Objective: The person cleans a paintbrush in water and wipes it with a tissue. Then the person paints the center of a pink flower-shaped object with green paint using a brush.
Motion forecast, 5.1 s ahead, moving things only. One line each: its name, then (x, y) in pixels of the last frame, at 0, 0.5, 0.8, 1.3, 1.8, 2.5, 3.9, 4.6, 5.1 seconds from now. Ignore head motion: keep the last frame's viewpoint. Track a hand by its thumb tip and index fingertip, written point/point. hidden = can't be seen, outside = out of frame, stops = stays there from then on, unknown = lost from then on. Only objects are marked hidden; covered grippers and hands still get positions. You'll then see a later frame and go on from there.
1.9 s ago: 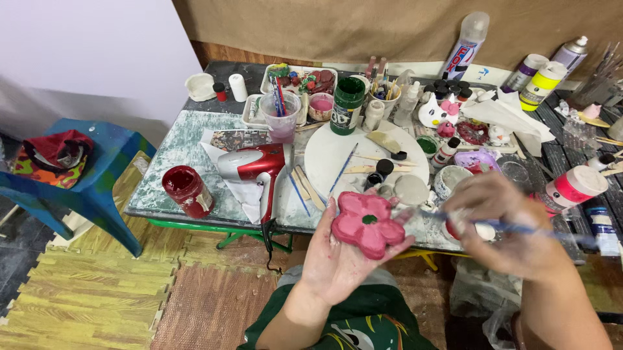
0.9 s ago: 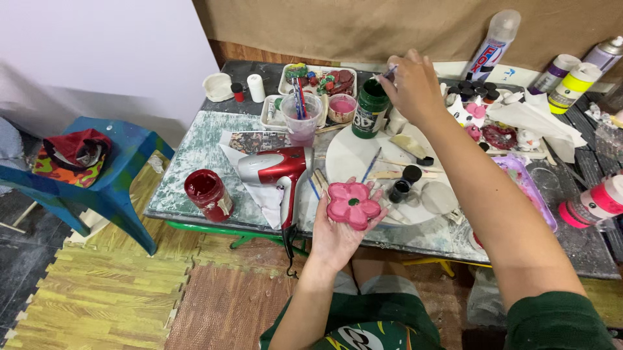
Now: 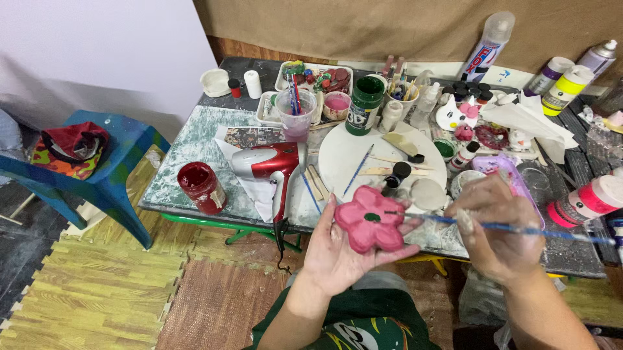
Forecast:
long blue paintbrush: (501, 227) (490, 257) (482, 258) (486, 256) (488, 252) (511, 246) (510, 246) (497, 250) (496, 261)
left hand: (328, 193)/(384, 187) (333, 196)/(387, 184) (330, 197)/(387, 184) (330, 198)/(384, 183) (331, 198)/(383, 185) (330, 196)/(385, 182) (336, 198)/(391, 183) (341, 196)/(396, 187) (338, 195)/(398, 189)
right hand: (459, 212)/(474, 213) (449, 244)/(460, 242) (441, 244)/(462, 237) (444, 244)/(464, 236) (447, 240)/(468, 232) (469, 229)/(480, 236) (466, 223)/(470, 238) (460, 230)/(471, 234) (453, 241)/(471, 241)

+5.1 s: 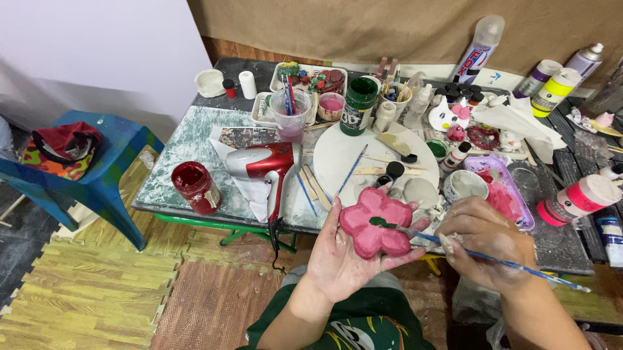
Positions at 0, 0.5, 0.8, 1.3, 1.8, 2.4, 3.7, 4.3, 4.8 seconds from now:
pink flower-shaped object: (375, 223) (374, 222) (374, 222) (374, 222) (372, 217) (377, 216) (370, 214) (338, 166) (331, 159)
long blue paintbrush: (487, 258) (483, 259) (488, 258) (485, 259) (514, 260) (470, 285) (458, 278) (457, 104) (380, 67)
left hand: (333, 195)/(392, 189) (333, 195)/(389, 187) (333, 196)/(386, 184) (333, 198)/(386, 185) (331, 199)/(380, 176) (341, 224)/(382, 181) (341, 230)/(373, 179) (320, 164)/(333, 142) (310, 155)/(326, 138)
right hand: (446, 239)/(463, 238) (444, 239)/(457, 242) (447, 234)/(457, 239) (445, 239)/(454, 247) (494, 244)/(525, 245) (441, 264)/(462, 270) (431, 256)/(443, 267) (451, 99)/(447, 102) (371, 72)/(377, 70)

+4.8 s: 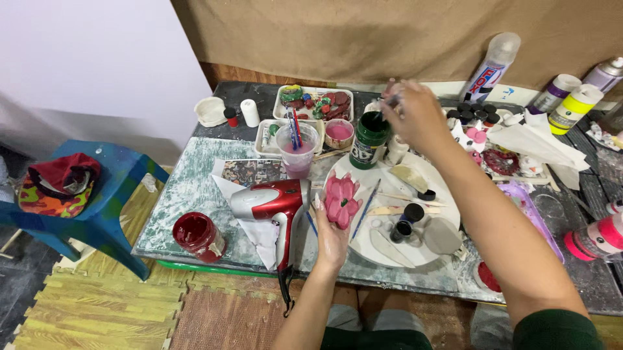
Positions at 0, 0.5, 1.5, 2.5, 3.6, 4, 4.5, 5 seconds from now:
pink flower-shaped object: (341, 200) (346, 210) (391, 294) (391, 293) (393, 300) stops
long blue paintbrush: (391, 100) (468, 124) outside outside outside outside outside outside
left hand: (318, 198)/(334, 176) (322, 214)/(337, 185) (363, 327)/(386, 246) (361, 330)/(386, 251) (365, 337)/(392, 265) (363, 338)/(391, 266) (362, 337)/(390, 269) (356, 335)/(389, 258)
right hand: (382, 106)/(389, 103) (468, 110)/(473, 124) outside outside (479, 343)/(500, 345) (475, 343)/(496, 345) (480, 344)/(505, 342) (478, 338)/(504, 340)

